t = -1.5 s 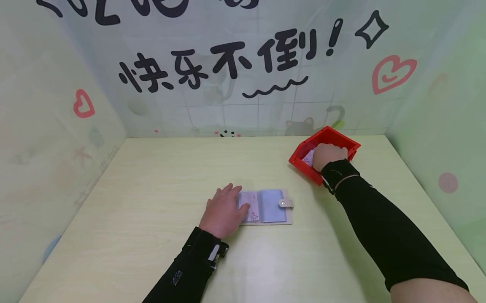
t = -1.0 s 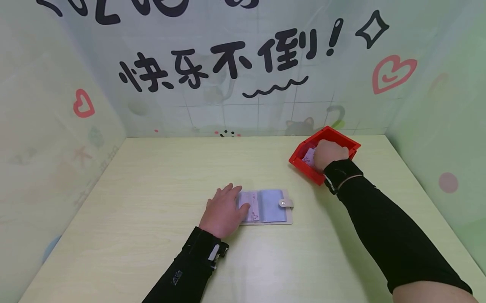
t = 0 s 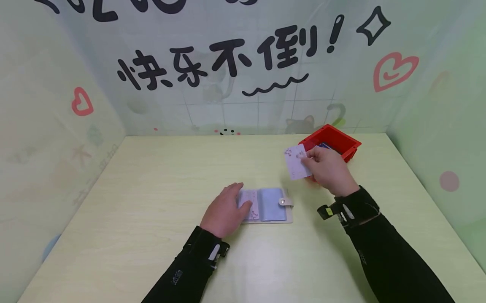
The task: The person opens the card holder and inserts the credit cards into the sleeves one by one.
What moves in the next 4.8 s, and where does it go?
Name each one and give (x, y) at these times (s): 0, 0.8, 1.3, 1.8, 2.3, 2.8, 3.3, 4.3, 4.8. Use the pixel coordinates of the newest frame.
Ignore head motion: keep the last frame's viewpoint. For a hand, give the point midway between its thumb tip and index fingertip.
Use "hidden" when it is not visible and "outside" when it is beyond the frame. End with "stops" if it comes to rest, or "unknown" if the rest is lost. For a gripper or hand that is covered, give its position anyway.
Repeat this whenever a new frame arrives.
pink patterned credit card: (298, 162) (256, 191) (254, 199) (254, 201) (255, 202) (257, 201) (260, 202) (269, 203) (273, 203)
left hand: (243, 191) (245, 185) (244, 191) (245, 194) (246, 194) (249, 195) (252, 196) (260, 203) (264, 205)
right hand: (296, 161) (269, 184) (275, 193) stops

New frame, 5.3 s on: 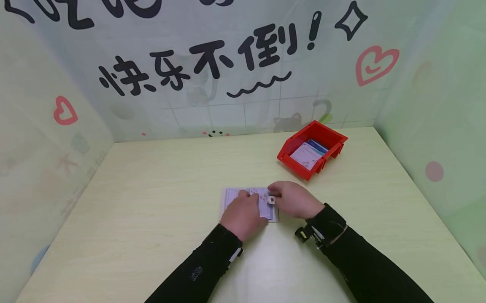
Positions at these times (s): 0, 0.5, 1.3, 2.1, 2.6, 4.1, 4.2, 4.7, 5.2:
pink patterned credit card: (263, 204) (263, 204) (258, 194) (239, 200) (236, 202) (231, 203) stops
pink patterned credit card: (306, 156) (306, 156) (306, 156) (306, 156) (306, 156) (306, 156) (306, 156) (306, 156) (295, 155)
left hand: (257, 208) (260, 205) (257, 199) (231, 189) (229, 194) (225, 200) stops
right hand: (266, 193) (265, 193) (262, 189) (261, 196) (261, 196) (297, 158) (298, 160) stops

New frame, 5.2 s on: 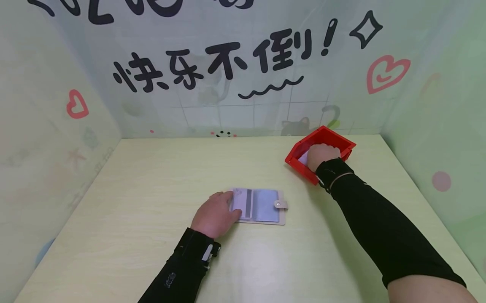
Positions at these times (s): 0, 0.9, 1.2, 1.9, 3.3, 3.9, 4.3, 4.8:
pink patterned credit card: (305, 158) (309, 155) (312, 151) (309, 156) (260, 201) (253, 201) (251, 204) (246, 204)
right hand: (308, 165) (311, 157) (313, 154) (306, 148) (259, 192) (254, 199) (255, 202) (248, 205)

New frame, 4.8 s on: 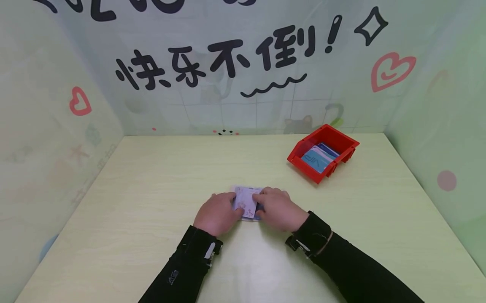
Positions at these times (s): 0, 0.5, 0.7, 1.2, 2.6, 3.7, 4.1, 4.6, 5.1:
pale card holder with snap strap: (254, 205) (254, 204) (254, 204) (254, 202) (259, 202) (270, 201) (269, 199) stops
left hand: (236, 203) (237, 205) (237, 205) (235, 196) (242, 189) (263, 193) (266, 202) stops
right hand: (250, 204) (247, 204) (246, 204) (248, 207) (272, 206) (275, 191) (276, 191) (268, 197) (270, 203)

